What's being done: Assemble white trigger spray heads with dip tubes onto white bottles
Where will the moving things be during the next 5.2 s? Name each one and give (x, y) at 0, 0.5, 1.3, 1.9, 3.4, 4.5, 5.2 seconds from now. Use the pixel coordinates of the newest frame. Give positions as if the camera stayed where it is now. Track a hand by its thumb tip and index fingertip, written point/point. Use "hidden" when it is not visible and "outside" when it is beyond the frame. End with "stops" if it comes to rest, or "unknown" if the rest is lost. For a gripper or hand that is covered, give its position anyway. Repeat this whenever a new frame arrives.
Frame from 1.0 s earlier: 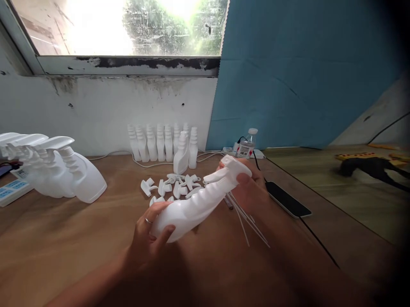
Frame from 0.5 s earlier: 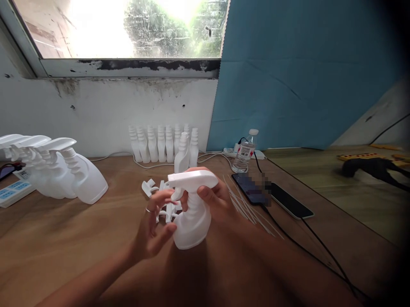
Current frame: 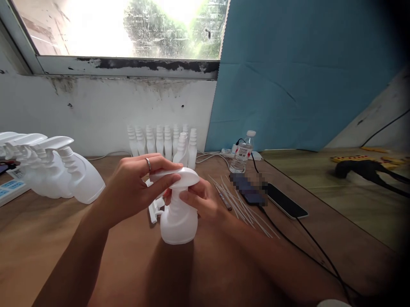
white plastic bottle: (179, 220) (179, 221) (178, 223) (190, 236) (69, 176) (74, 176) (74, 176)
white trigger spray head: (177, 178) (177, 180) (179, 181) (180, 193) (57, 144) (63, 145) (63, 145)
white trigger spray head: (148, 187) (148, 187) (148, 187) (148, 187) (148, 187) (147, 189) (189, 224)
left hand: (178, 178)/(182, 171) (178, 179)/(181, 174) (179, 181)/(182, 172) (173, 248)/(173, 227) (92, 193)/(72, 197) (142, 185)/(138, 184) (182, 231)/(182, 219)
right hand: (180, 195)/(174, 185) (179, 201)/(169, 195) (178, 200)/(175, 192) (173, 226)/(159, 222) (211, 188)/(209, 184) (211, 194)/(207, 189) (205, 202)/(201, 197)

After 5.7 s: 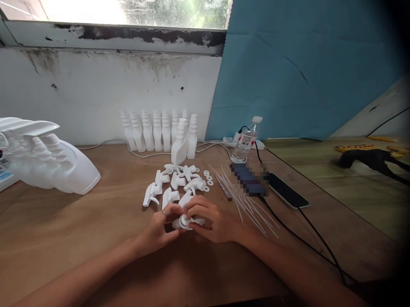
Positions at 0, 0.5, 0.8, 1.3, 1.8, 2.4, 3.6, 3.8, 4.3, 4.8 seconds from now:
white trigger spray head: (186, 223) (186, 222) (186, 222) (183, 222) (190, 223) (189, 224) (185, 224) (187, 225) (185, 224) (184, 212)
thin white dip tube: hidden hidden hidden hidden hidden (241, 195) (212, 193) (208, 191) (203, 192) (205, 156)
left hand: (184, 231)/(184, 216) (182, 229)/(189, 222) (182, 229)/(189, 222) (180, 228)/(180, 219) (180, 229)/(187, 220) (180, 230)/(185, 215) (183, 230)/(190, 218) (183, 231)/(190, 218) (183, 231)/(191, 216) (181, 219)/(183, 206)
right hand: (192, 224)/(189, 222) (194, 225)/(186, 226) (192, 224)/(184, 223) (189, 226)/(176, 216) (215, 184)/(207, 184) (230, 185)/(234, 190) (189, 216)/(187, 222) (189, 217)/(187, 222) (187, 214)/(193, 222) (193, 210)/(186, 198)

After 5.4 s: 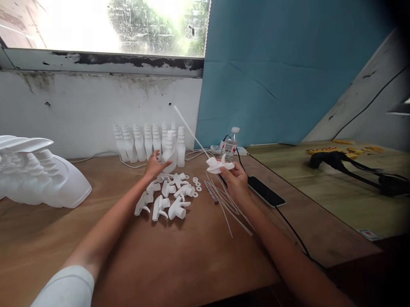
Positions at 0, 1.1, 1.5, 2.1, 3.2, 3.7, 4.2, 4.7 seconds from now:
white trigger spray head: (219, 165) (210, 168) (201, 159) (173, 177) (167, 179) stops
white plastic bottle: (168, 155) (148, 176) (174, 207) (176, 218) (164, 216) stops
thin white dip tube: (191, 130) (188, 171) hidden hidden hidden hidden hidden hidden
left hand: (171, 161)/(161, 152) (135, 185)/(138, 173) (156, 219)/(158, 205) (151, 229)/(154, 188) (163, 180)/(167, 176) (161, 184)/(167, 181) stops
right hand: (221, 167)/(225, 166) (214, 171)/(213, 163) (201, 167)/(203, 145) (183, 183)/(177, 173) (173, 194)/(162, 180) (165, 200)/(161, 184) (167, 201)/(168, 188) (168, 202)/(164, 199)

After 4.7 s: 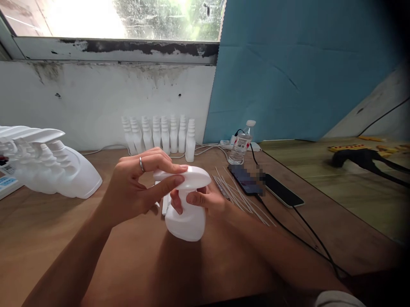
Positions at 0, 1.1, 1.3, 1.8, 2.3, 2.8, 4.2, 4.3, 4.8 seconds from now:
white trigger spray head: (188, 178) (177, 202) (121, 203) (68, 143) (70, 140) stops
white plastic bottle: (186, 217) (184, 246) (151, 231) (100, 178) stops
white trigger spray head: (170, 203) (170, 203) (170, 203) (170, 203) (170, 203) (170, 203) (177, 223) (177, 223) (177, 219)
left hand: (180, 183)/(185, 176) (166, 253)/(161, 221) (139, 243)/(129, 226) (102, 190)/(90, 184) (141, 199)/(138, 186) (174, 215)/(179, 194) (180, 227)/(186, 220) (180, 226)/(187, 220) (179, 225)/(179, 212)
right hand: (187, 201)/(180, 196) (180, 257)/(147, 207) (195, 217)/(172, 180) (226, 169)/(224, 170) (221, 174)/(219, 176) (207, 193)/(205, 192) (189, 223)/(183, 221) (189, 223)/(183, 220) (188, 223)/(177, 212)

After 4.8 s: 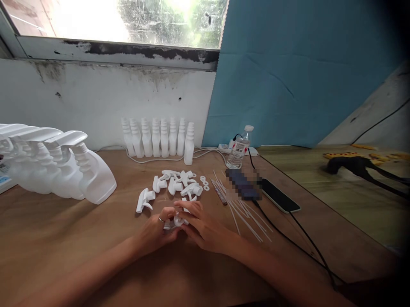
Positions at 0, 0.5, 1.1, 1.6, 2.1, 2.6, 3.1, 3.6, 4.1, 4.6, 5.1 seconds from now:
white trigger spray head: (174, 222) (177, 221) (178, 223) (178, 222) (178, 222) (178, 224) (175, 230) (202, 193) (246, 164) (238, 166) (247, 163)
thin white dip tube: hidden hidden (237, 198) (225, 182) (222, 184) (187, 203) (191, 205) (176, 147) (210, 157) (209, 168) (209, 159)
white plastic bottle: (189, 145) (189, 145) (189, 145) (189, 145) (189, 145) (189, 145) (189, 145) (191, 144) (155, 177) (156, 182) (150, 178)
left hand: (175, 228)/(176, 214) (176, 229)/(178, 212) (176, 230)/(181, 215) (178, 229)/(182, 215) (177, 230)/(181, 216) (178, 230)/(182, 220) (173, 172)/(173, 172) (192, 154)/(186, 151) (142, 191)/(140, 176) (142, 195)/(143, 180) (137, 192)/(137, 177)
right hand: (185, 226)/(174, 215) (215, 190)/(214, 193) (227, 187)/(225, 185) (224, 181)/(224, 180) (222, 186)/(219, 183) (184, 216)/(188, 224) (180, 227)/(180, 226) (204, 197)/(203, 184) (245, 165)/(247, 158) (237, 170)/(236, 163) (248, 166)/(249, 157)

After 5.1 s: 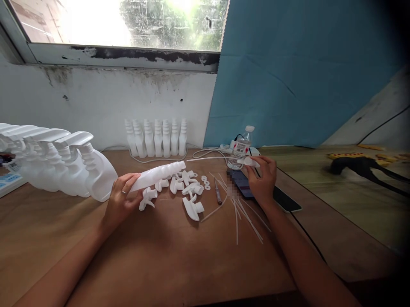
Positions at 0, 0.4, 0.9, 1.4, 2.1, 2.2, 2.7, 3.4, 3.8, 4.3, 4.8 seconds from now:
white trigger spray head: (247, 162) (237, 166) (205, 155) (203, 153) (180, 151) (178, 156) (179, 158) (176, 164) stops
thin white dip tube: (210, 159) (211, 170) hidden hidden hidden hidden hidden hidden hidden hidden hidden
white plastic bottle: (152, 177) (161, 182) (181, 206) (181, 203) (180, 200) (180, 201) (178, 200) (173, 199) (170, 201) (170, 205) (169, 205)
left hand: (140, 190)/(140, 175) (146, 196)/(147, 181) (161, 208)/(165, 196) (161, 207)/(166, 196) (168, 211)/(171, 198) (168, 212)/(171, 198) (163, 167)/(165, 146) (170, 162)/(176, 155) (170, 163)/(176, 159) (171, 164)/(176, 161) (168, 164)/(172, 159)
right hand: (248, 165)/(249, 157) (240, 170)/(239, 159) (207, 173)/(200, 175) (188, 160)/(205, 140) (181, 169)/(187, 153) (182, 170)/(186, 156) (185, 175)/(187, 157) (174, 182)/(164, 180) (174, 182)/(167, 192) (179, 181)/(167, 189) (169, 184)/(168, 194)

